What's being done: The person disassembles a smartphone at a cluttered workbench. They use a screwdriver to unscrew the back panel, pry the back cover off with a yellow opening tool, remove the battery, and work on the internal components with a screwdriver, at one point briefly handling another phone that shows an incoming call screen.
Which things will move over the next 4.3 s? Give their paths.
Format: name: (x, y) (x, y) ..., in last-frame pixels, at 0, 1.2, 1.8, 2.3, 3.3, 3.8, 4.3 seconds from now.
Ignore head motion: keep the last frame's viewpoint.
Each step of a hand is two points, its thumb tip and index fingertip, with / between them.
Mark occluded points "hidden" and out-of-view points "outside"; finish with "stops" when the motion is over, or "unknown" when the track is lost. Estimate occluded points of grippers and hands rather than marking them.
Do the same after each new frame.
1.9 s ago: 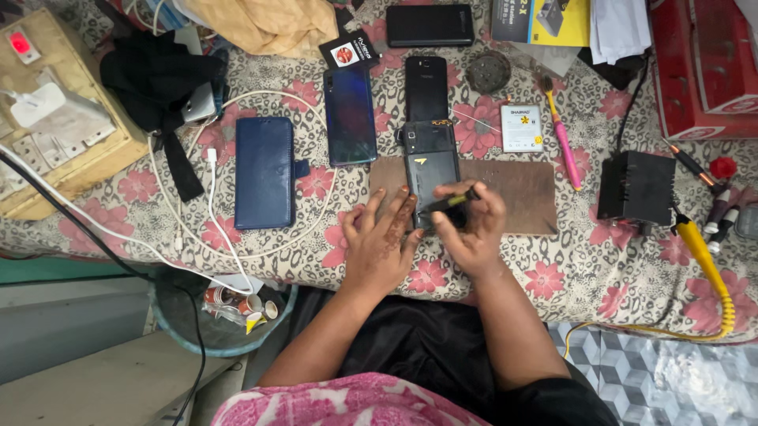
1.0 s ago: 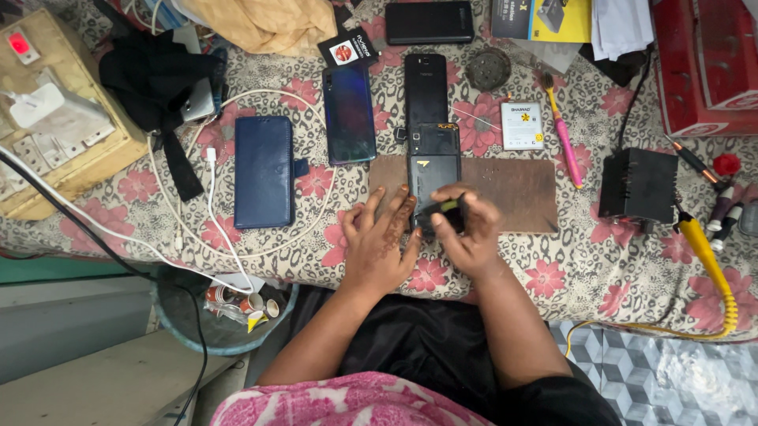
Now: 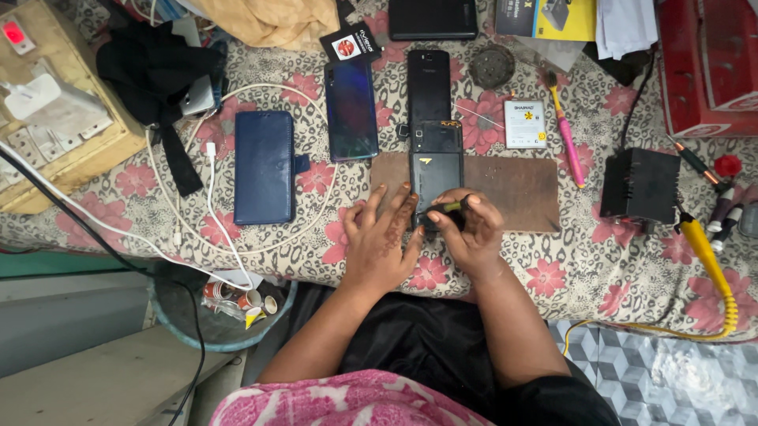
black and green screwdriver: (447, 207) (452, 199) (455, 198) (449, 202) (480, 191) (467, 200) (464, 204)
left hand: (419, 233)/(415, 196) (421, 235)/(417, 196) (421, 235)/(415, 197) (421, 235)/(415, 198) (422, 240)/(414, 215) stops
right hand: (433, 216)/(470, 201) (435, 211)/(476, 182) (440, 219)/(476, 187) (435, 218)/(473, 190) (480, 198)/(528, 157) (457, 212)/(496, 184) (454, 215)/(491, 190)

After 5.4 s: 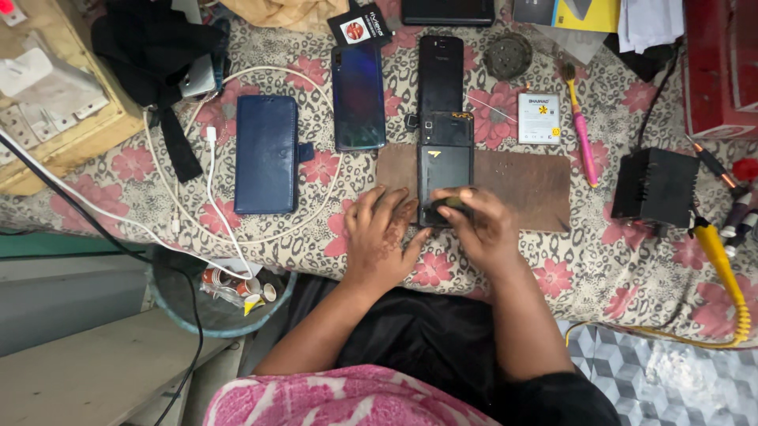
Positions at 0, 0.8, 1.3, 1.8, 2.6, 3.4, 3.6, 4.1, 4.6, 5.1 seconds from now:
black and green screwdriver: (451, 202) (455, 199) (456, 199) (457, 198) (467, 182) (450, 221) (452, 224) (463, 238) (460, 263) (461, 267)
black smartphone with open back: (445, 167) (447, 168) (447, 168) (445, 168) (445, 166) (447, 166) (448, 170) (449, 186) (449, 204) (450, 204)
black plastic phone back frame: (445, 161) (447, 163) (447, 162) (445, 162) (445, 160) (447, 160) (448, 164) (450, 180) (450, 198) (450, 198)
left hand: (428, 235)/(412, 202) (427, 236)/(421, 202) (430, 235)/(422, 201) (428, 235)/(418, 201) (429, 233)/(420, 196) (428, 235)/(422, 196) (423, 237)/(412, 218) (406, 224)/(443, 222) (413, 178)/(479, 187) (412, 174)/(476, 184)
right hand: (443, 214)/(462, 197) (441, 208)/(473, 190) (449, 213)/(478, 193) (439, 216)/(481, 195) (463, 193)/(497, 157) (440, 233)/(441, 199) (443, 235)/(444, 205) (451, 254)/(447, 221) (454, 276)/(445, 240) (462, 274)/(443, 242)

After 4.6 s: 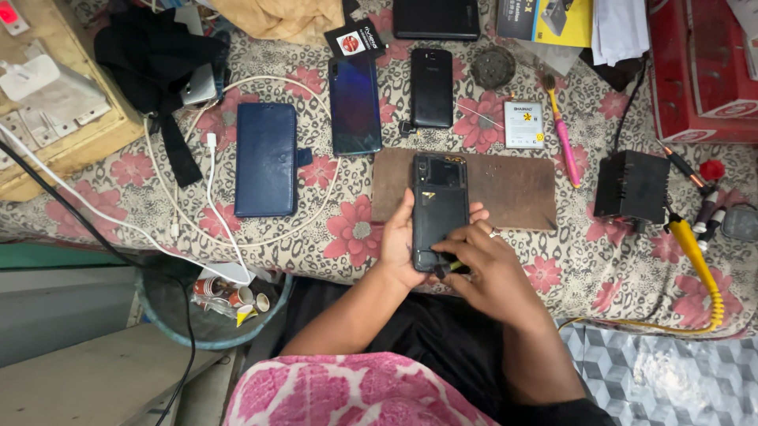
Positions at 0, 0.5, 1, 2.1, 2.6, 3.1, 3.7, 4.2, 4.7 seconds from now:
black and green screwdriver: (452, 267) (454, 271) (458, 264) (499, 215) (576, 229) (568, 232) (513, 231) (511, 225) (563, 231)
black smartphone with open back: (441, 211) (441, 210) (443, 204) (443, 155) (492, 150) (468, 98) (418, 155) (430, 163) (421, 152)
black plastic phone back frame: (441, 205) (441, 204) (443, 198) hidden hidden hidden (419, 149) (431, 157) hidden
left hand: (405, 186)/(468, 194) (404, 182)/(465, 191) (408, 173)/(466, 181) (438, 126)/(445, 111) (516, 186)/(529, 139) (475, 124)/(467, 79) (379, 125)/(445, 122) (390, 133)/(458, 133) (438, 167)/(432, 121)
right hand: (447, 281)/(438, 244) (455, 278)/(436, 247) (450, 276)/(442, 242) (475, 209)/(477, 199) (548, 209)/(551, 206) (540, 211)/(542, 206) (489, 215)/(496, 209) (488, 209)/(495, 202) (542, 212)/(549, 209)

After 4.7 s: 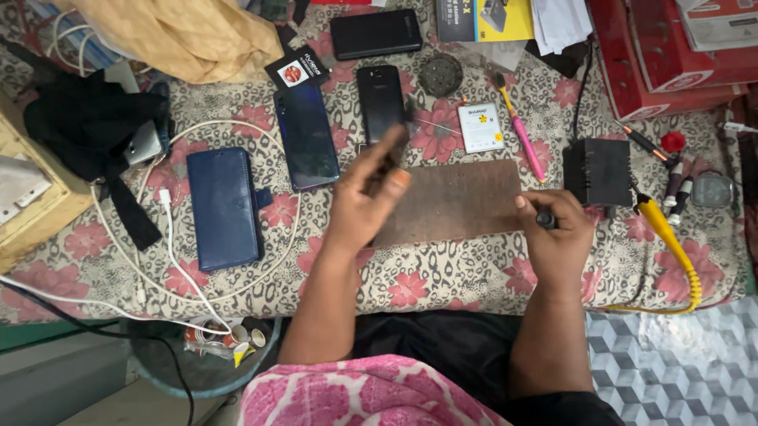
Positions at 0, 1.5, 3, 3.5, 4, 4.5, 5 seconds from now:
black and green screwdriver: (544, 218) (449, 219) (492, 206) (498, 199) (505, 205) (508, 195) (486, 161)
black smartphone with open back: (388, 166) (414, 177) (434, 176) (436, 175) (437, 177) (429, 177) (417, 200)
black plastic phone back frame: hidden (415, 171) hidden hidden hidden hidden (421, 195)
left hand: (407, 179)/(395, 132) (386, 152)/(435, 154) (442, 218)/(434, 150) (445, 219)/(436, 151) (445, 218)/(436, 154) (440, 219)/(429, 151) (402, 198)/(440, 183)
right hand: (520, 202)/(527, 198) (421, 212)/(429, 189) (463, 195)/(472, 165) (468, 198)/(478, 149) (476, 196)/(477, 161) (464, 188)/(468, 156) (446, 185)/(475, 146)

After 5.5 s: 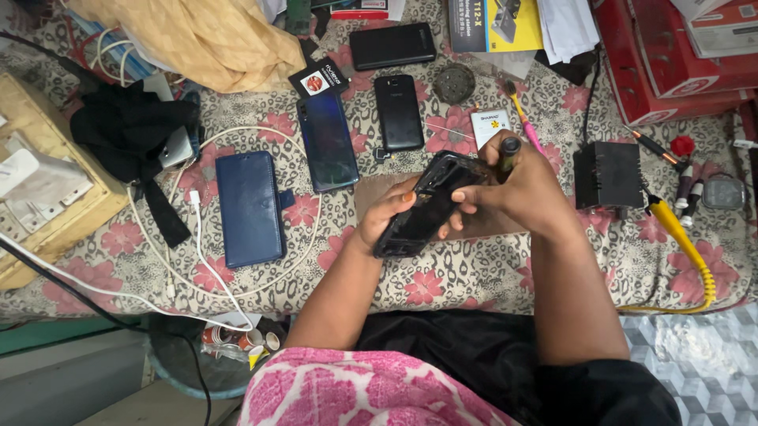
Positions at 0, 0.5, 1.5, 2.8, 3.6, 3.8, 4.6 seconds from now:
black and green screwdriver: (506, 161) (506, 157) (480, 161) (468, 170) (461, 179) (457, 178) (451, 188)
black smartphone with open back: (428, 206) (423, 193) (421, 185) (420, 183) (415, 183) (413, 182) (399, 176)
black plastic phone back frame: (431, 201) (425, 187) (423, 180) (420, 177) (415, 177) (415, 178) (404, 171)
left hand: (409, 194)/(459, 179) (402, 172)/(451, 173) (403, 159)/(445, 155) (405, 165)/(437, 150) (395, 165)/(425, 147) (392, 170)/(432, 151) (379, 153)/(412, 150)
right hand: (459, 191)/(490, 164) (451, 178)/(478, 153) (444, 175)/(459, 171) (434, 187)/(449, 172) (430, 196)/(441, 188) (429, 194)/(442, 188) (419, 207)/(433, 194)

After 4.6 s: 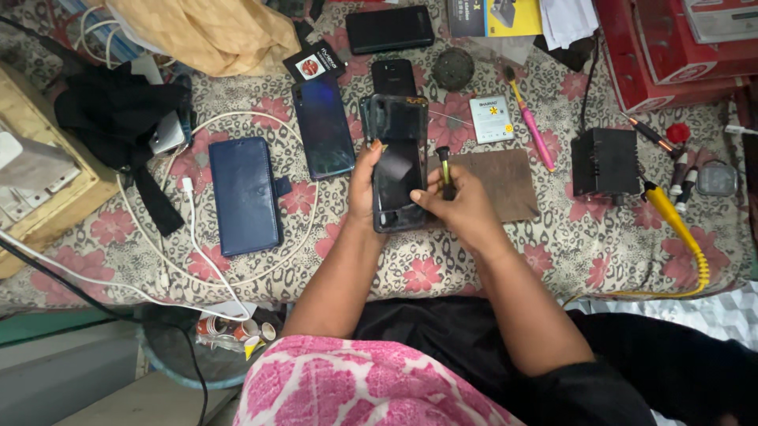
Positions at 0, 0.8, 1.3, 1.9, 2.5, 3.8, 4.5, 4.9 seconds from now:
black and green screwdriver: (447, 178) (519, 160) (548, 117) (519, 141) (530, 188) (462, 220) (449, 222) (456, 216)
black smartphone with open back: (396, 164) (403, 180) (405, 190) (411, 196) (404, 192) (405, 183) stops
black plastic phone back frame: (400, 160) (464, 137) (555, 92) (537, 109) stops
left hand: (375, 142)/(408, 138) (371, 136)/(382, 127) (383, 161)/(359, 128) (387, 169)/(369, 141) (418, 244)/(412, 225) (403, 250)/(414, 234) (413, 247)/(418, 231) (414, 247)/(419, 230)
right hand: (415, 196)/(429, 183) (488, 169)/(491, 159) (550, 123)/(555, 119) (516, 148)/(523, 140) (521, 209)/(526, 192) (460, 231)/(493, 217) (445, 228)/(468, 219) (434, 227)/(474, 212)

